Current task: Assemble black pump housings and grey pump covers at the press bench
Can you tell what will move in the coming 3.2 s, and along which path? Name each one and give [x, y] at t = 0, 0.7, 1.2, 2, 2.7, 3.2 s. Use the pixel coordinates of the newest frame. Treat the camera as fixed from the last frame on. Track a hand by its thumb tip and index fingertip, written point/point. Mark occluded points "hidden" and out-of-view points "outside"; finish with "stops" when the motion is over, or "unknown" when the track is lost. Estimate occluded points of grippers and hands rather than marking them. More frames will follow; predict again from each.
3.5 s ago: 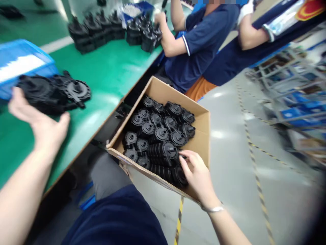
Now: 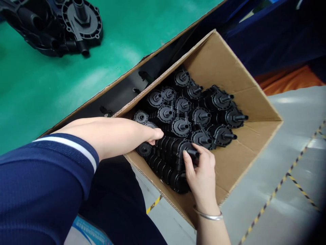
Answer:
stack of black pump housings: [176, 151] [181, 154] [209, 159] hidden outside outside
left hand: [164, 137]/[163, 141] [162, 142]/[165, 148] [180, 137]/[184, 145] unknown
right hand: [186, 153]/[192, 144] [191, 156]/[200, 148] [255, 176]/[248, 163] unknown

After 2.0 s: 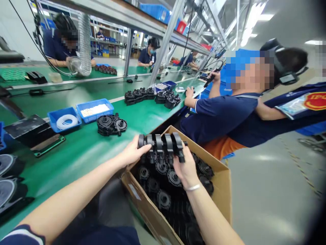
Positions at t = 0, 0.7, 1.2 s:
stack of black pump housings: [161, 146] [132, 121] [129, 120]
left hand: [152, 146]/[147, 143] [131, 137]/[124, 120] [129, 140]/[132, 126]
right hand: [180, 145]/[176, 141] [141, 112]/[140, 117] [143, 115]/[144, 116]

